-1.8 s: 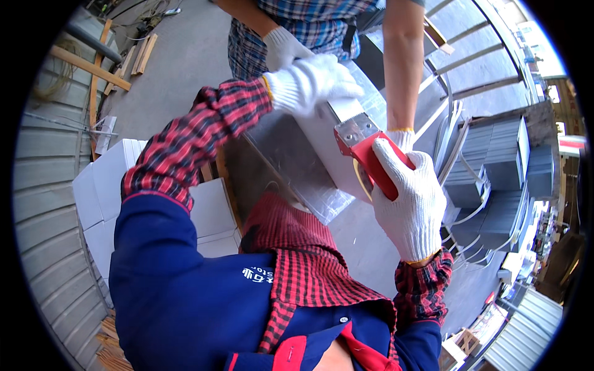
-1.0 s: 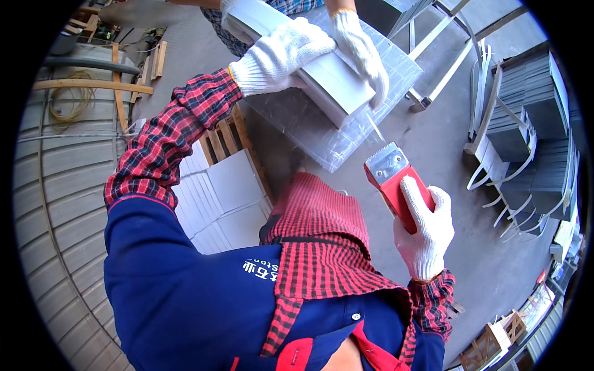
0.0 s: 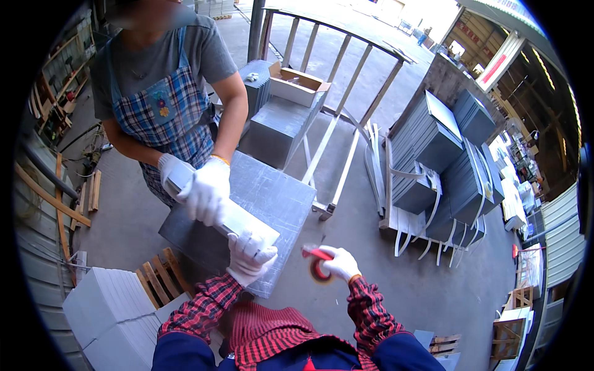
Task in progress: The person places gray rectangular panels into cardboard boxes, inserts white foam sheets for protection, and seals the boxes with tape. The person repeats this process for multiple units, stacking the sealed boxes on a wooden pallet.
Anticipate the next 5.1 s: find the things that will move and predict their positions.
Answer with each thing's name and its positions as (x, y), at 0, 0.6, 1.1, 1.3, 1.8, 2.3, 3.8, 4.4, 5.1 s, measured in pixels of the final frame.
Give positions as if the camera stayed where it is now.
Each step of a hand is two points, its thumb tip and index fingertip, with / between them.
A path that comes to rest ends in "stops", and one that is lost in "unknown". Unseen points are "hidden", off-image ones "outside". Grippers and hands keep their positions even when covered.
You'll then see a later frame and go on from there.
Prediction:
red tape dispenser: (318, 262) (283, 204) (300, 181) stops
flat white cardboard box: (227, 218) (187, 201) (205, 239) (207, 246) (221, 250) (186, 292) (189, 312) (184, 316) (184, 316)
left hand: (272, 252)/(274, 251) (258, 233)/(241, 216) (226, 259)/(192, 279) (217, 275)/(209, 279) (236, 275)/(235, 271) (205, 311)/(208, 308) (207, 347)/(193, 350) (207, 347)/(192, 349) (249, 335)/(249, 334)
right hand: (325, 265)/(320, 251) (290, 201)/(286, 191) (264, 215)/(261, 210) (243, 219)/(248, 222) (272, 209)/(273, 200) (231, 250)/(238, 247) (222, 296)/(225, 295) (225, 308)/(227, 301) (300, 312)/(302, 314)

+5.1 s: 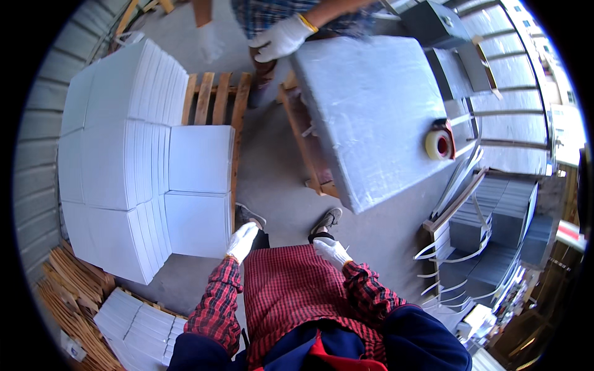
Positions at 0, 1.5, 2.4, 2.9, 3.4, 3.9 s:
gray-topped work table: (371, 116) (359, 108) (381, 100) (403, 108) stops
left hand: (254, 228)/(254, 225) (270, 157)/(250, 173) (289, 153)/(267, 170) (390, 101)/(383, 95) (456, 204)/(452, 200) (451, 157)/(449, 150)
right hand: (316, 242)/(314, 243) (410, 112)/(401, 109) (419, 103)/(409, 104) (441, 158)/(436, 163) (409, 246)/(402, 252) (460, 182)/(458, 183)

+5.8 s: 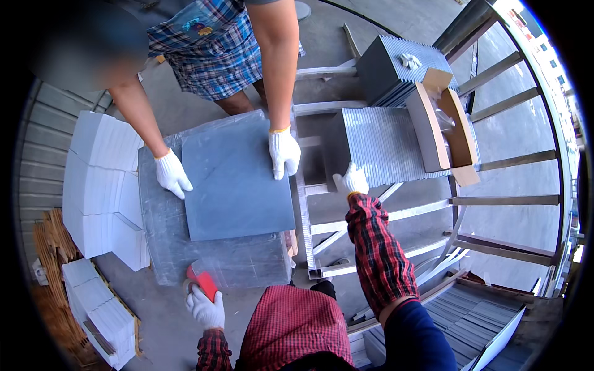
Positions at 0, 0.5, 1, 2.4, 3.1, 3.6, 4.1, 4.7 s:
red tape dispenser: (202, 280) (188, 275) (170, 263) (169, 271) (169, 271) (169, 271) (169, 271) (165, 265)
gray square panel: (340, 148) (340, 148) (336, 153) (333, 150) (330, 150) (333, 155) (348, 235) (340, 340)
left hand: (218, 294)/(193, 284) (204, 287)/(180, 277) (181, 276)/(166, 266) (275, 243)/(270, 222) (277, 243)/(271, 223) (277, 241)/(269, 224) (279, 237)/(272, 217) (192, 273)/(180, 262)
right hand: (336, 174)/(353, 164) (349, 191)/(354, 188) (340, 184)/(354, 172) (348, 184)/(353, 177) (342, 177)/(354, 177) (332, 159)/(340, 163) (354, 245)/(363, 245) (357, 356)/(364, 351)

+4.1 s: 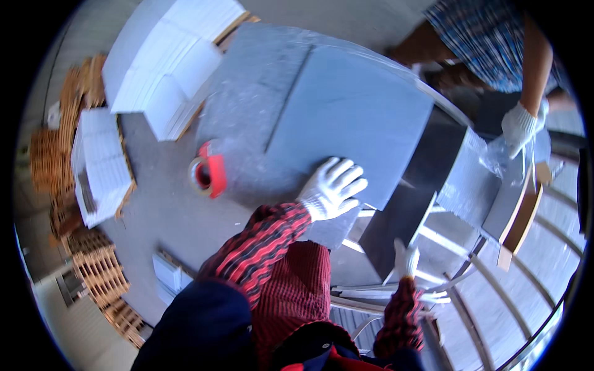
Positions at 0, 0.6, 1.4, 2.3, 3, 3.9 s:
red tape dispenser: (208, 172) (207, 164) (203, 139) stops
gray square panel: (399, 232) (347, 321) (285, 262) (269, 247) (261, 260) (270, 250)
left hand: (356, 203)/(364, 182) (236, 187)/(230, 170) (233, 231)/(244, 232) (200, 238)/(207, 222) stops
right hand: (397, 242)/(401, 245) (341, 342)/(345, 340) (305, 309)/(303, 300) (278, 211)/(300, 194) (213, 304)/(203, 280) (334, 274)/(346, 261)

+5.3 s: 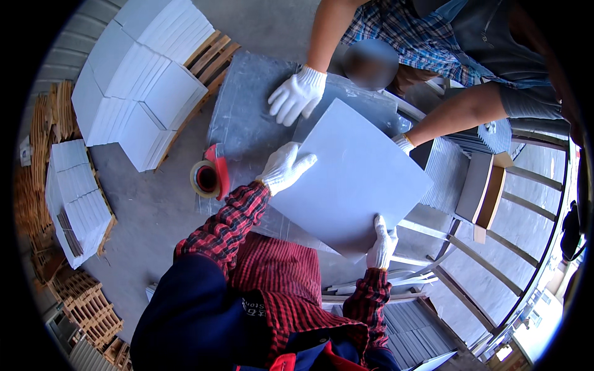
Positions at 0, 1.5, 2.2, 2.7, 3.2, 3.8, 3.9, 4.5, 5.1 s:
gray square panel: (348, 178) (339, 153) (339, 144) (337, 147) (331, 154) stops
gray square panel: (408, 162) (408, 162) (408, 162) (408, 162) (408, 162) (404, 164) (404, 165) (399, 161) (434, 220)
left hand: (311, 157)/(298, 148) (303, 156)/(282, 138) (317, 168)/(311, 138) (356, 181)/(359, 162) (348, 180)/(352, 163) (346, 180)/(349, 163) (346, 180)/(349, 164) (348, 180)/(352, 163) (350, 175)/(354, 159)
right hand: (380, 217)/(381, 213) (397, 185)/(403, 180) (379, 178)/(386, 177) (380, 180)/(384, 179) (415, 159)/(428, 149) (427, 142)/(431, 132) (427, 143)/(431, 132) (405, 151)/(408, 153) (453, 236)/(451, 230)

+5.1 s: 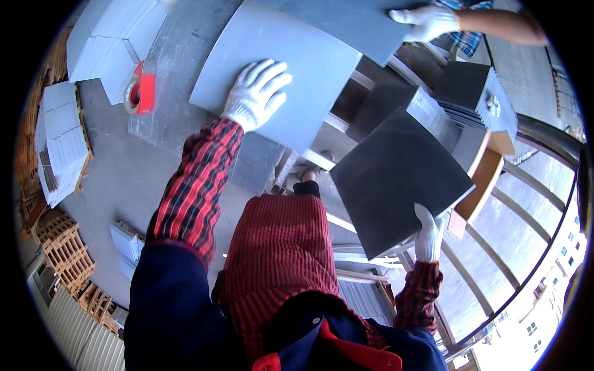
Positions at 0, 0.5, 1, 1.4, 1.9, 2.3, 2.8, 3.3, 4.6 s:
gray square panel: (399, 183) (258, 248) (179, 224) (183, 218) (181, 209) (184, 214) (179, 230) (176, 220) (174, 203)
left hand: (281, 95)/(287, 76) (180, 217)/(213, 200) (157, 234)/(172, 217) (153, 246)/(166, 221) (157, 250)/(165, 225) (142, 250)/(158, 225) (147, 230)/(152, 212) (136, 246)/(146, 219) (109, 212)/(125, 181)
right hand: (419, 208)/(419, 200) (326, 268)/(331, 240) (237, 212)/(235, 202) (202, 179)/(211, 145) (175, 264)/(157, 251) (170, 238)/(160, 219) (254, 231)/(234, 217) (163, 259)/(147, 236) (246, 196)/(232, 175)

